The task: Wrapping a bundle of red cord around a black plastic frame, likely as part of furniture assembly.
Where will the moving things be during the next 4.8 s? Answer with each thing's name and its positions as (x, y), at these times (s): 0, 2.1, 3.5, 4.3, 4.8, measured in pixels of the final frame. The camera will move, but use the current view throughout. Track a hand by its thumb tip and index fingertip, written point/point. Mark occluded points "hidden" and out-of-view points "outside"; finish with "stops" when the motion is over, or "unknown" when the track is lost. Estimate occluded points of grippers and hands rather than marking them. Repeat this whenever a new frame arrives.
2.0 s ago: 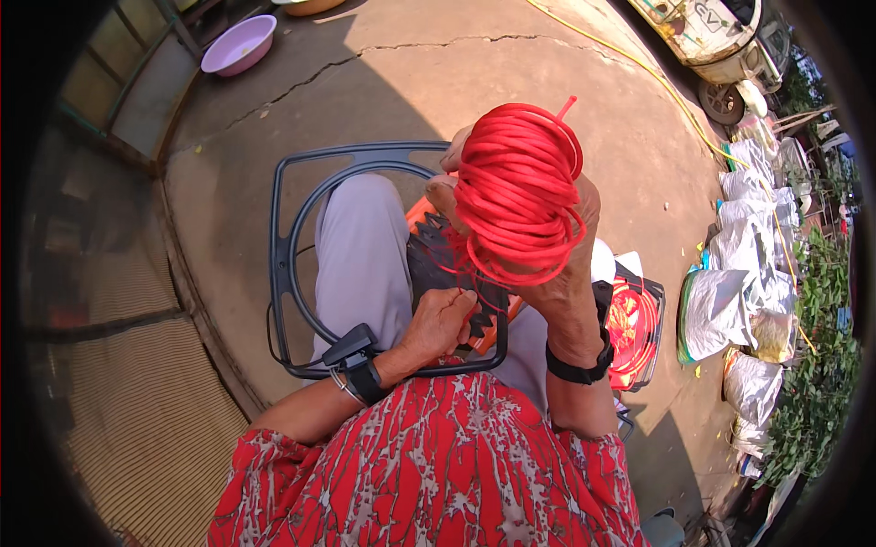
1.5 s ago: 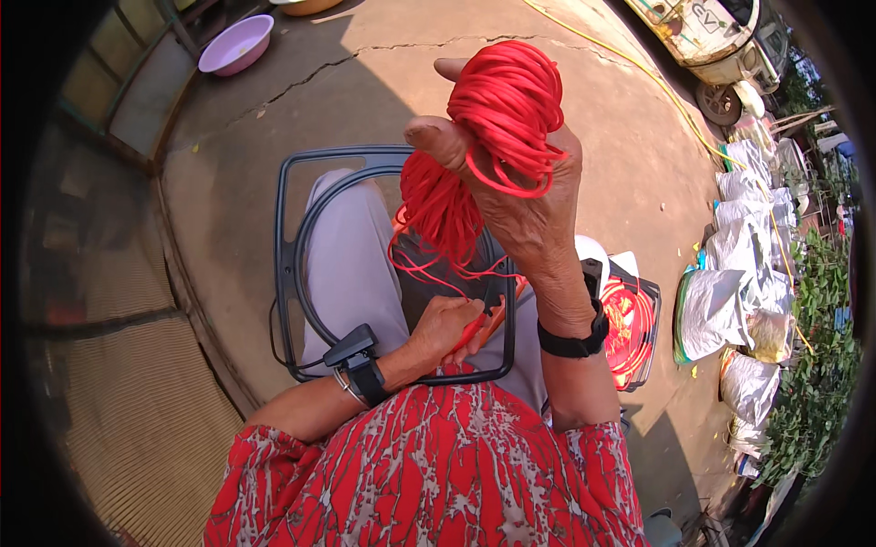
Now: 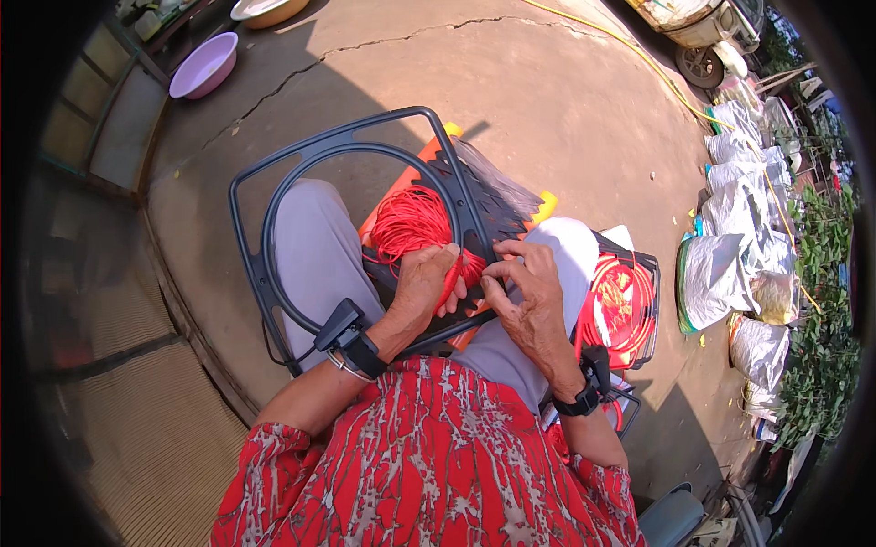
black plastic frame with inner ring: (364, 239) (360, 249) (390, 262) (390, 267) (369, 251)
bundle of red cord: (422, 235) (678, 349) (410, 216) (401, 197) (413, 228)
left hand: (451, 247)/(463, 268) (434, 252)/(451, 270) (492, 309)/(491, 307) (477, 292)/(488, 321) (451, 267)/(468, 292)
right hand: (492, 280)/(494, 266) (702, 316)/(694, 325) (406, 261)/(386, 186) (428, 236)/(407, 221) (522, 257)/(518, 250)

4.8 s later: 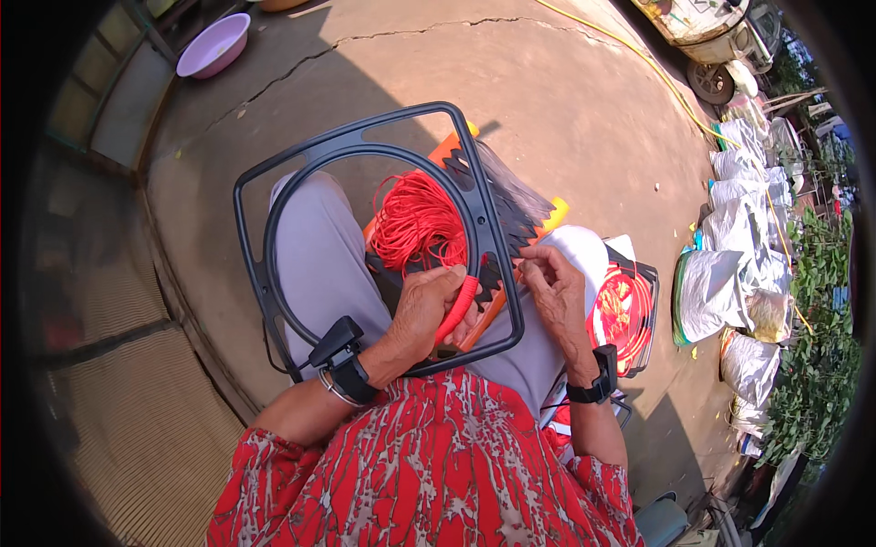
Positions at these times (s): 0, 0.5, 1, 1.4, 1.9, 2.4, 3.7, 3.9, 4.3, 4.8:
black plastic frame with inner ring: (375, 246) (349, 237) (347, 234) (352, 232) (356, 239) (354, 243) (365, 243) (360, 248) (363, 246) (367, 252)
bundle of red cord: (422, 226) (422, 226) (419, 227) (422, 228) (465, 251) (464, 258) (517, 297) (532, 295) (545, 345) (518, 289)
left hand: (458, 267)/(473, 294) (424, 216)/(440, 235) (425, 215)/(437, 234) (433, 212)/(444, 235) (434, 224)/(444, 246) (428, 233)/(442, 252) (421, 264)/(430, 292) (421, 270)/(432, 294) (444, 292)/(447, 303) (457, 307)/(462, 316)
right hand: (528, 261)/(524, 254) (467, 276)/(480, 257) (452, 269)/(474, 248) (460, 263)/(477, 242) (477, 272)/(492, 255) (440, 278)/(463, 235) (498, 298)/(495, 263) (504, 301)/(509, 281) (510, 367)/(522, 320) (470, 335)/(495, 261)

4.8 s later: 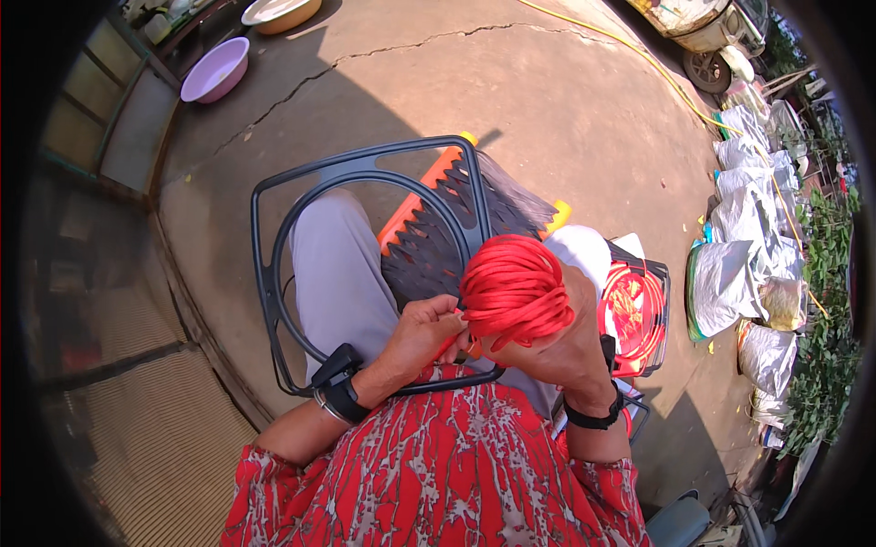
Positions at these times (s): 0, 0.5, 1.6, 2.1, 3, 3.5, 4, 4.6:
black plastic frame with inner ring: (372, 264) (365, 268) (405, 269) (365, 259) (364, 252) (378, 247) (367, 250) (363, 255)
bundle of red cord: (515, 291) (503, 233) (431, 233) (431, 240) (431, 242) (440, 237) (475, 266) (452, 268)
left hand: (464, 314)/(469, 323) (449, 292)/(461, 313) (485, 308)/(489, 336) (449, 271)/(461, 291) (444, 244)/(454, 262) (457, 243)/(465, 261) (448, 242)/(456, 261) (437, 241)/(451, 253)
right hand: (470, 340)/(491, 266) (475, 257)/(491, 207) (461, 270)/(453, 264) (486, 305)/(486, 287) (471, 276)/(475, 264) (477, 282)/(490, 268) (487, 290)/(501, 271) (478, 289)/(464, 243)

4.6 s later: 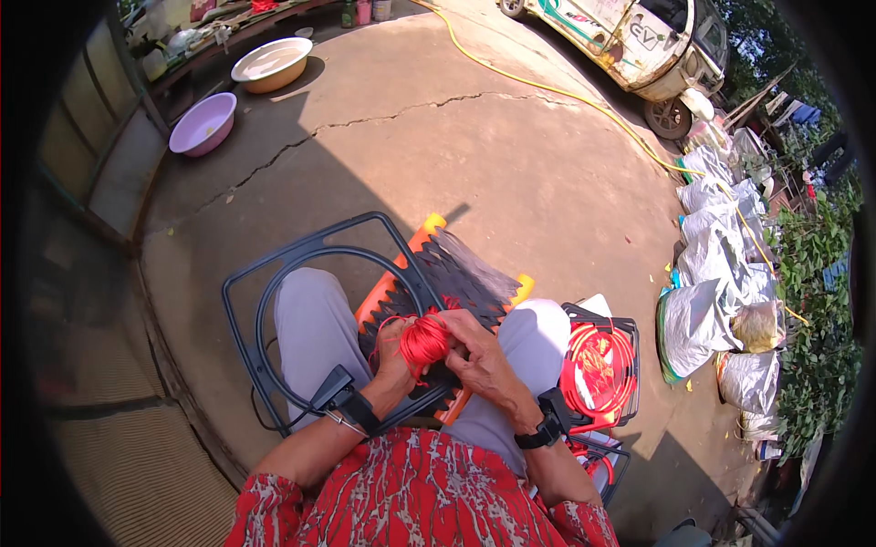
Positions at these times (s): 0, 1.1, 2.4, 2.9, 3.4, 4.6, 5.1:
black plastic frame with inner ring: (342, 328) (357, 324) (367, 317) (364, 316) (394, 347) (386, 359) (387, 357)
bundle of red cord: (424, 342) (633, 363) (531, 351) (532, 408) (551, 429) (399, 307) (410, 330)
left hand: (411, 316)/(424, 327) (403, 310)/(424, 325) (421, 353)/(433, 356) (448, 386)/(453, 378) (474, 391)/(481, 405) (470, 385)/(480, 409) (468, 386)/(478, 408)
right hand: (449, 360)/(435, 319) (663, 333)/(660, 338) (500, 358)/(512, 342) (484, 432)/(492, 406) (531, 438)/(539, 427) (403, 309)/(398, 268) (443, 349)/(416, 343)

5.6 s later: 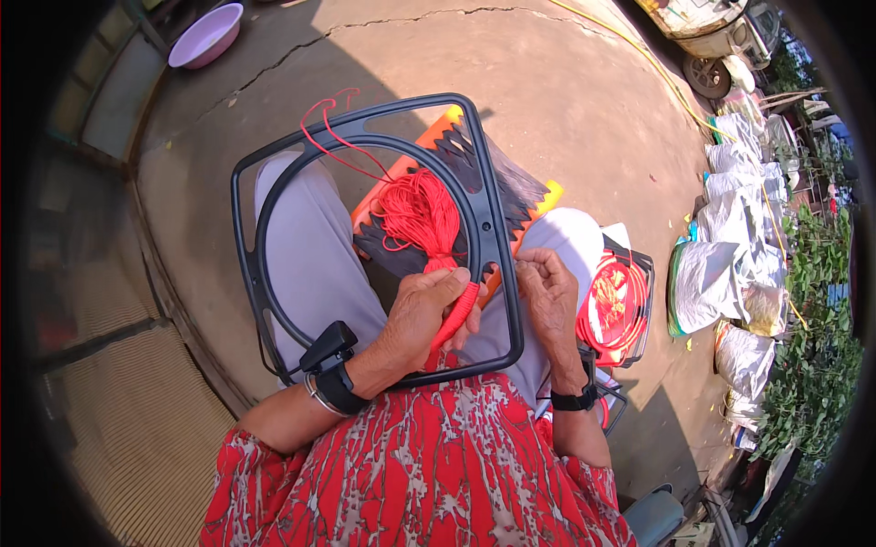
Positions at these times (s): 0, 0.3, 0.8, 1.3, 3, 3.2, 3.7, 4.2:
black plastic frame with inner ring: (375, 243) (346, 238) (331, 235) (335, 236) (377, 242) (382, 242) (389, 240) (394, 245)
bundle of red cord: (424, 222) (424, 222) (425, 235) (438, 256) (713, 349) (754, 365) (782, 364) (408, 205)
left hand: (463, 270)/(481, 295) (436, 242)/(451, 262) (420, 228)/(430, 242) (425, 226)/(434, 241) (469, 282)/(476, 289) (485, 295)/(474, 307) (490, 287)/(471, 300) (489, 296)/(481, 312)
right hand: (529, 258)/(523, 253) (523, 261)/(523, 257) (433, 295)/(463, 278) (459, 282)/(471, 279) (731, 321)/(721, 323) (782, 338)/(773, 332) (846, 332)/(834, 307) (418, 228)/(396, 215)

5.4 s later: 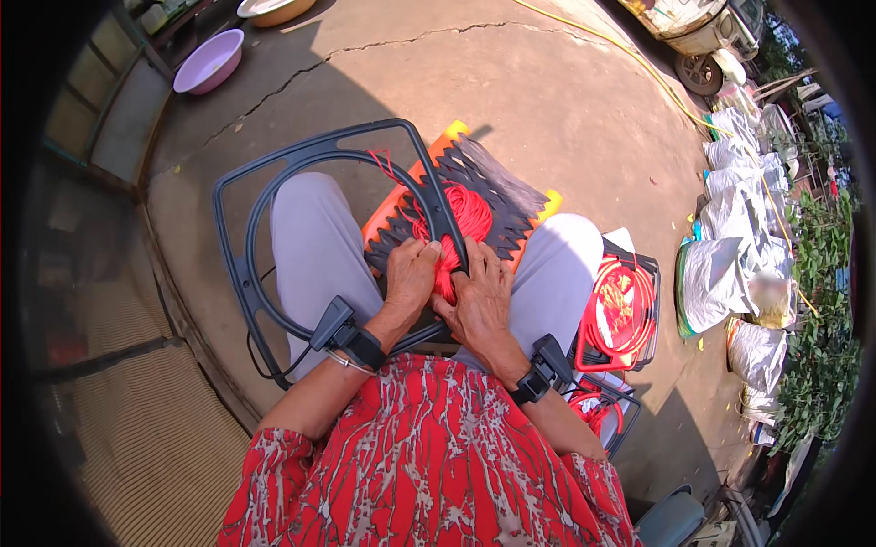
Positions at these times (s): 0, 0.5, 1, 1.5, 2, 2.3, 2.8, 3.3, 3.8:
black plastic frame with inner ring: (345, 249) (346, 248) (344, 250) (342, 252) (352, 244) (344, 249) (351, 250) (357, 261) (365, 262)
bundle of red cord: (452, 235) (448, 262) (427, 284) (421, 260) (521, 276) (663, 335) (663, 337) (718, 339) (734, 334)
left hand: (433, 246)/(437, 258) (436, 238)/(444, 252) (431, 253)/(439, 259) (430, 250)/(439, 252) (431, 235)/(445, 252) (425, 248)/(438, 265) (436, 274)/(443, 274) (451, 307)/(450, 312) (466, 307)/(444, 317)
right hand: (437, 298)/(456, 281) (465, 290)/(472, 285) (439, 276)/(440, 268) (423, 289)/(434, 243) (554, 257)/(529, 248) (687, 307)/(668, 300) (687, 311)/(671, 307) (768, 305)/(746, 282) (811, 304)/(783, 258)

